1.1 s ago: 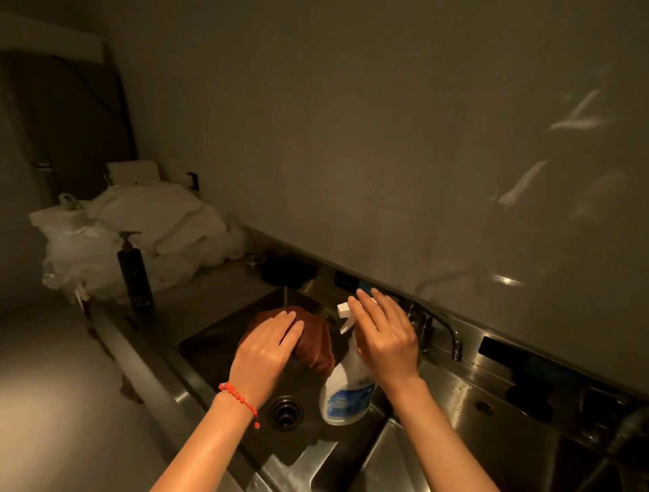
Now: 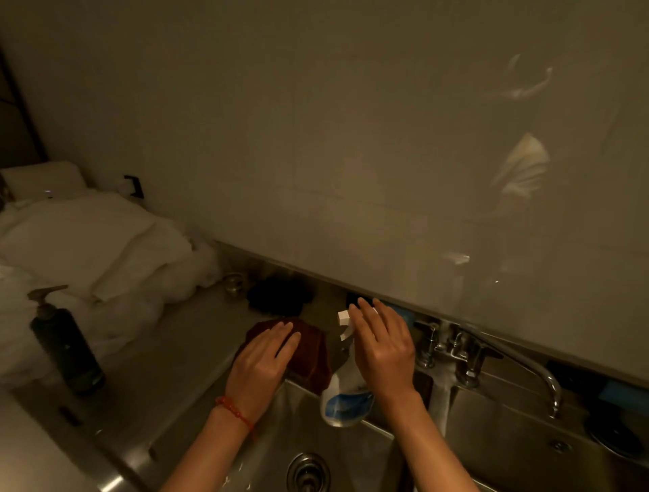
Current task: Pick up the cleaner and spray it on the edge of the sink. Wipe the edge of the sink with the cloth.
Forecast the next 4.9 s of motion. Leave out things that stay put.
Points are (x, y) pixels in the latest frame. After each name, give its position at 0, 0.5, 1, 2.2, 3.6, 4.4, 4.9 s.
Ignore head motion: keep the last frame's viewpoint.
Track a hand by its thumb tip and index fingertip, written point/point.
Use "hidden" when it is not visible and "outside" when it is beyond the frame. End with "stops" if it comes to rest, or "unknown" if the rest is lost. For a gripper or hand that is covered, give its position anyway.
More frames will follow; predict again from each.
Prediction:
white spray bottle with blue label: (351, 377) (352, 361) (340, 344) (271, 306) (242, 291) (241, 284) (239, 285)
dark red cloth: (292, 348) (301, 322) (280, 302) (219, 294) (196, 288) (202, 290) (220, 296)
left hand: (276, 349)/(292, 335) (286, 315)/(301, 311) (272, 287)/(288, 298) (212, 282)/(224, 292) (190, 274)/(200, 285) (194, 278)/(206, 286) (213, 291)/(219, 287)
right hand: (366, 326)/(357, 306) (359, 308)/(357, 291) (348, 298)/(346, 278) (268, 259)/(265, 248) (231, 251)/(227, 239) (232, 256)/(234, 241) (219, 274)/(232, 268)

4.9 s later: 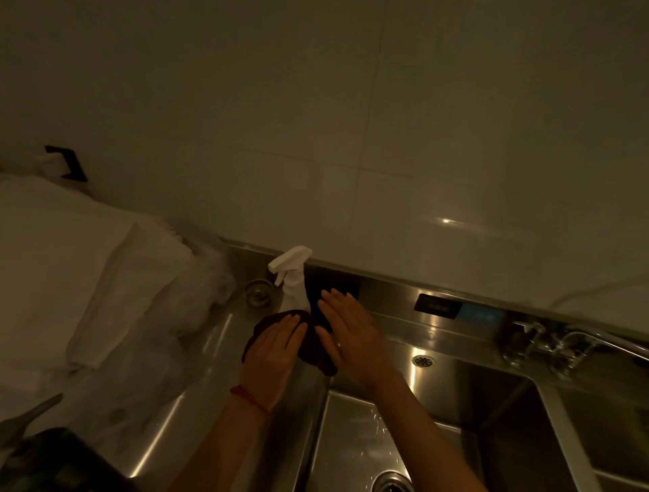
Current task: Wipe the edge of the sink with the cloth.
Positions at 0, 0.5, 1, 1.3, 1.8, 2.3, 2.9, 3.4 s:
dark red cloth: (300, 339) (362, 349) (404, 341) (419, 329) (421, 325) (412, 328) (409, 330) (414, 326)
left hand: (299, 339)/(298, 327) (342, 375)/(354, 342) (385, 382)/(393, 343) (415, 373)/(407, 333) (401, 339)/(412, 327) (391, 345)/(406, 330) (393, 372)/(400, 346) (418, 348)/(413, 322)
right hand: (318, 319)/(321, 300) (364, 372)/(372, 334) (407, 371)/(412, 341) (428, 355)/(434, 328) (435, 357)/(435, 328) (427, 366)/(422, 333) (421, 365)/(421, 338) (428, 342)/(431, 325)

